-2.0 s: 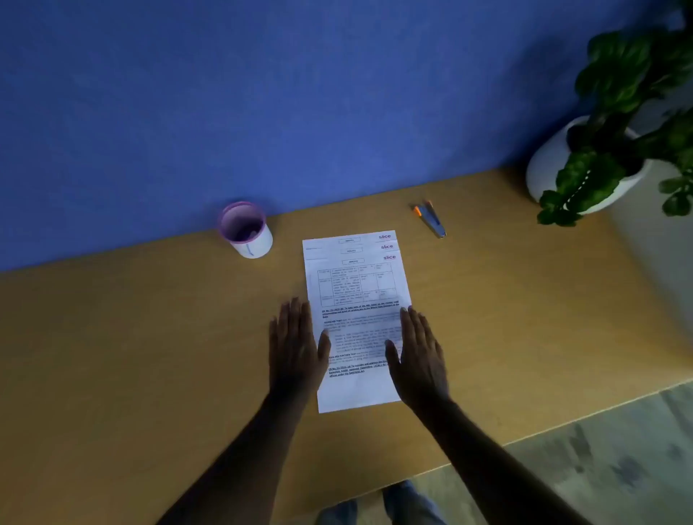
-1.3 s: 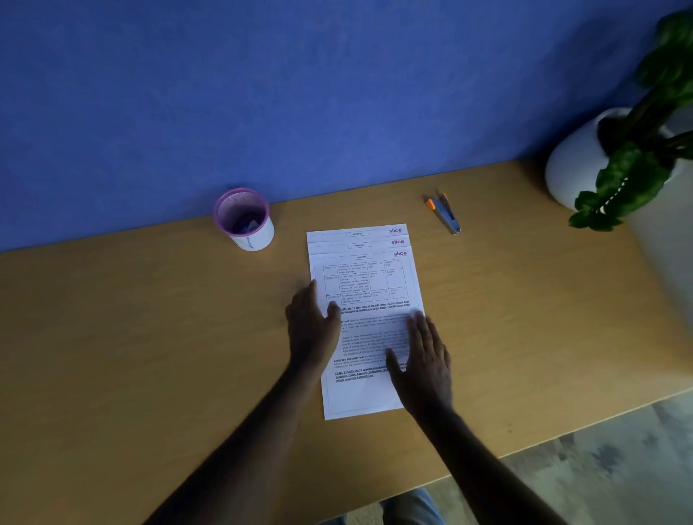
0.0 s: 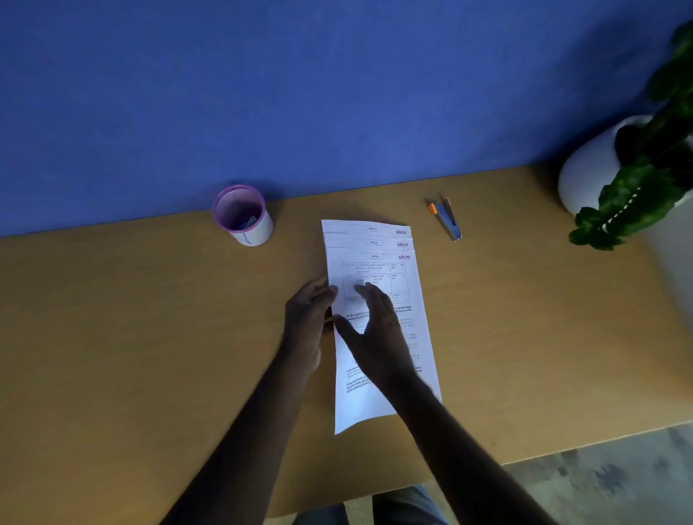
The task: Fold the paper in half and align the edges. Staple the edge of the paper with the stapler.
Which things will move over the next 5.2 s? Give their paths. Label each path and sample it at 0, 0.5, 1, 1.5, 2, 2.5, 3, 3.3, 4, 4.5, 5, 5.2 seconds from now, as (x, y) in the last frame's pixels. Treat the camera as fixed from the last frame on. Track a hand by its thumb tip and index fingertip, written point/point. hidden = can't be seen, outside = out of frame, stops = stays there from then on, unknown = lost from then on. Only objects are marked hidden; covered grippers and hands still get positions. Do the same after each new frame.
stapled white printed sheets: (379, 319) (388, 326) (389, 329) (400, 339) (397, 331) (398, 328) (402, 327) (404, 328) (407, 332) stops
blue and orange stapler: (446, 219) (446, 219) (446, 219) (446, 219) (446, 219) (445, 218) (423, 270) (387, 297) (381, 298) stops
left hand: (334, 291)/(342, 281) (339, 287)/(348, 282) (306, 306)/(307, 292) (321, 309)/(318, 297) (355, 276)/(339, 246) (357, 278)/(343, 247) (354, 284)/(348, 262) (355, 286)/(346, 265) (366, 284)/(353, 268) (367, 285)/(360, 275) stops
right hand: (335, 318)/(356, 285) (393, 296)/(385, 302) (409, 282)/(412, 274) (400, 284)/(395, 278) (420, 260)/(420, 248) (451, 234)/(455, 227) (431, 252)/(419, 251) (377, 298)/(376, 283) (371, 298)/(377, 286) stops

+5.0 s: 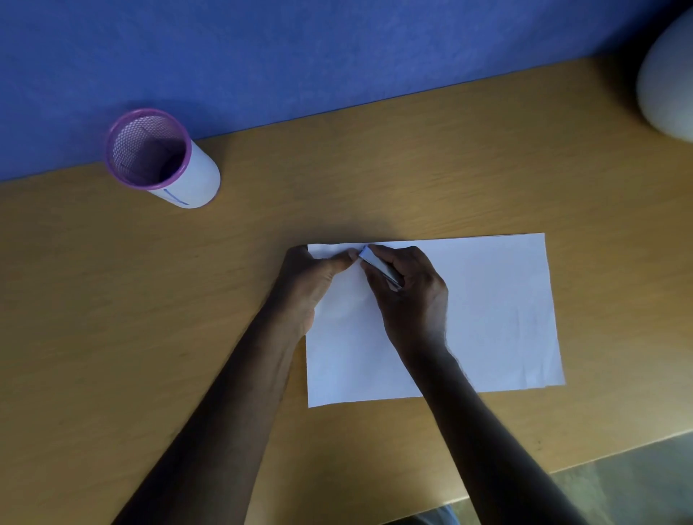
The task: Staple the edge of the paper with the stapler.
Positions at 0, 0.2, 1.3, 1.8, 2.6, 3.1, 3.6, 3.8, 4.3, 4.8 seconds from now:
stapled white printed sheets: (431, 316) (431, 315) (432, 315) (431, 316) (441, 302) (448, 301) stops
left hand: (361, 250)/(346, 232) (360, 251)/(352, 237) (356, 251)/(365, 241) (356, 250)/(358, 240) (348, 255)/(346, 243) (360, 261)/(361, 259) stops
right hand: (371, 264)/(379, 247) (369, 263)/(376, 246) (372, 245)/(372, 236) (380, 240)/(374, 240) (384, 277)/(383, 255) (380, 280)/(378, 259) (378, 281)/(377, 261) (377, 280)/(375, 260) stops

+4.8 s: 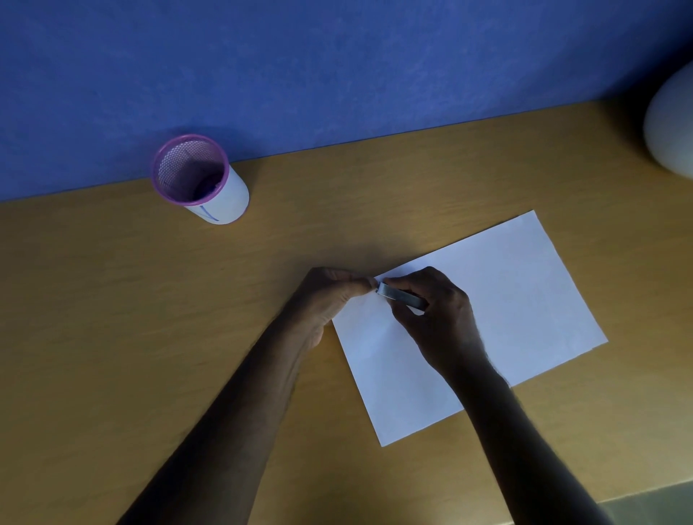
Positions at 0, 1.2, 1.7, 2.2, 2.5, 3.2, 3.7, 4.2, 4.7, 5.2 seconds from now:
stapled white printed sheets: (463, 325) (462, 325) (461, 325) (462, 326) (463, 326) (461, 336) (459, 335) (459, 334) (461, 337) (460, 342)
blue and orange stapler: (403, 297) (400, 294) (402, 301) (405, 298) (405, 298) (401, 305) (396, 306) (386, 305) (426, 262) (418, 227)
left hand: (380, 285)/(376, 281) (376, 284)/(374, 273) (377, 279)/(372, 278) (380, 279)/(376, 275) (381, 284)/(377, 281) (382, 289)/(377, 276) (382, 287)/(376, 282) (378, 287)/(376, 279) (373, 290)/(375, 289) (369, 296)/(374, 295)
right hand: (392, 301)/(388, 279) (389, 299)/(385, 279) (397, 307)/(392, 287) (396, 303)/(392, 283) (393, 303)/(392, 281) (395, 309)/(389, 289) (396, 310)/(390, 294) (398, 306)/(393, 294) (425, 265)/(419, 238) (436, 238)/(415, 219)

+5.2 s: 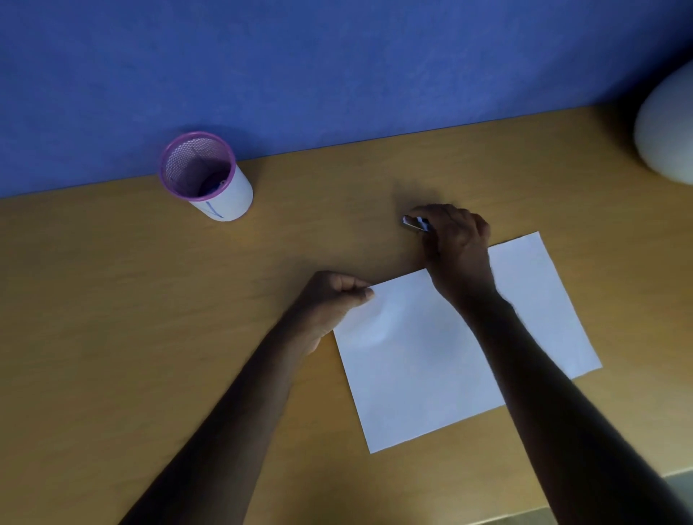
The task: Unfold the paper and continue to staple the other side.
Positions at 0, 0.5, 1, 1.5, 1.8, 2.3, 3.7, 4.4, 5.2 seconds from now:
stapled white printed sheets: (460, 337) (433, 345) (395, 340) (369, 336) (364, 328) (497, 218) (404, 348) (398, 356) (393, 358)
blue and orange stapler: (419, 225) (438, 228) (438, 228) (438, 228) (423, 225) hidden (375, 320) (362, 321) (353, 316)
left hand: (371, 292)/(376, 292) (379, 261)/(378, 253) (416, 257)/(411, 252) (332, 260)/(347, 259) (331, 259)/(341, 252) (426, 219)/(468, 211) (332, 289)/(339, 292) (322, 297)/(336, 303) (320, 294)/(331, 298)
right hand: (436, 236)/(416, 217) (423, 290)/(419, 269) (412, 304)/(419, 275) (451, 256)/(456, 229) (426, 237)/(431, 215) (525, 210)/(537, 206) (358, 318)/(365, 298) (347, 319)/(350, 300) (343, 315)/(348, 297)

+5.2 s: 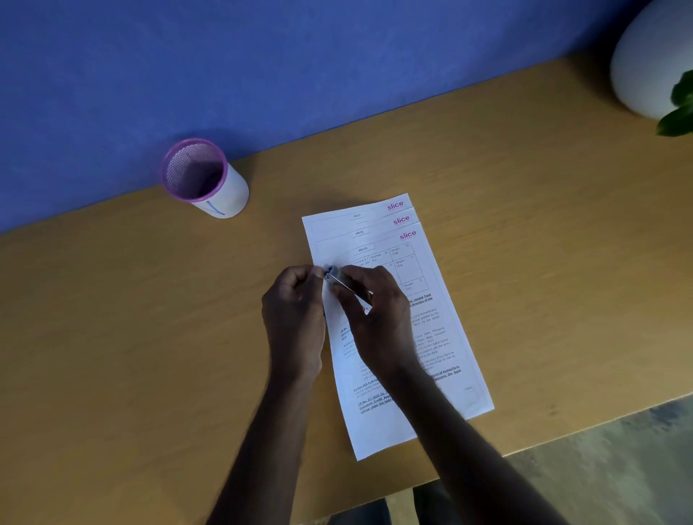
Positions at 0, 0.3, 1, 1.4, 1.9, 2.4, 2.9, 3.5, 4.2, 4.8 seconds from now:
stapled white printed sheets: (388, 319) (386, 320) (389, 324) (400, 321) (400, 319) (404, 321) (401, 318) stops
blue and orange stapler: (349, 287) (347, 284) (350, 278) (359, 275) (356, 286) (354, 281) (356, 278) (359, 285) (352, 276) (360, 268)
left hand: (315, 270)/(326, 273) (312, 271)/(321, 272) (324, 262)/(332, 279) (328, 262)/(337, 287) (329, 265)/(344, 270) (327, 269)/(346, 271) (326, 269)/(337, 288) (319, 266)/(330, 287) (324, 264)/(337, 283) (327, 263)/(329, 295)
right hand: (339, 287)/(342, 271) (337, 282)/(338, 270) (340, 272)/(339, 258) (349, 261)/(345, 269) (343, 282)/(350, 263) (341, 278)/(343, 262) (344, 277)/(344, 264) (342, 283)/(346, 268) (336, 273)/(339, 252) (344, 264)/(345, 245)

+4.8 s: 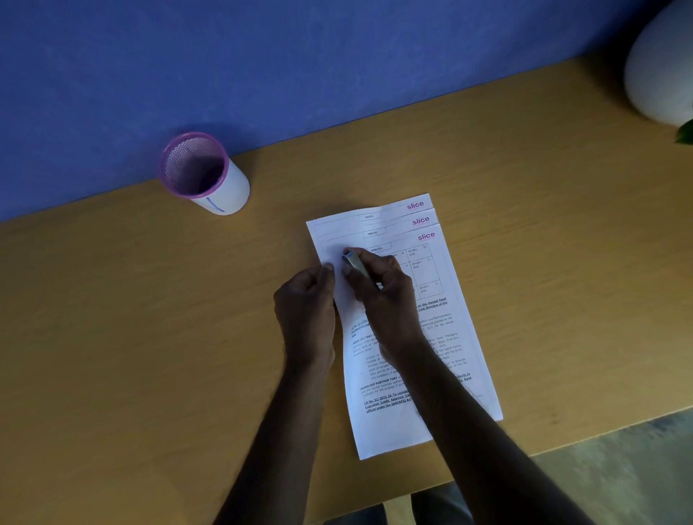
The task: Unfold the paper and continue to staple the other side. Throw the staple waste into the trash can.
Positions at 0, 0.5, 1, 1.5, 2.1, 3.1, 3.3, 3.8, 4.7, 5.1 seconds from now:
blue and orange stapler: (363, 271) (375, 281) (384, 277) (404, 266) (443, 237) (455, 242) stops
left hand: (329, 264)/(331, 297) (315, 268)/(327, 287) (315, 266)/(329, 276) (322, 266)/(326, 281) (317, 264)/(322, 274) (318, 266)/(310, 273) (319, 266)/(311, 272) (318, 266)/(311, 273) (348, 288)/(322, 261) (346, 287)/(320, 259)
right hand: (347, 266)/(348, 246) (371, 253)/(362, 263) (378, 254)/(375, 257) (398, 266)/(401, 261) (440, 243)/(446, 224) (350, 307)/(378, 261) (348, 313)/(369, 269) (380, 306)/(381, 281) (386, 288)/(390, 284) (375, 320)/(387, 285)

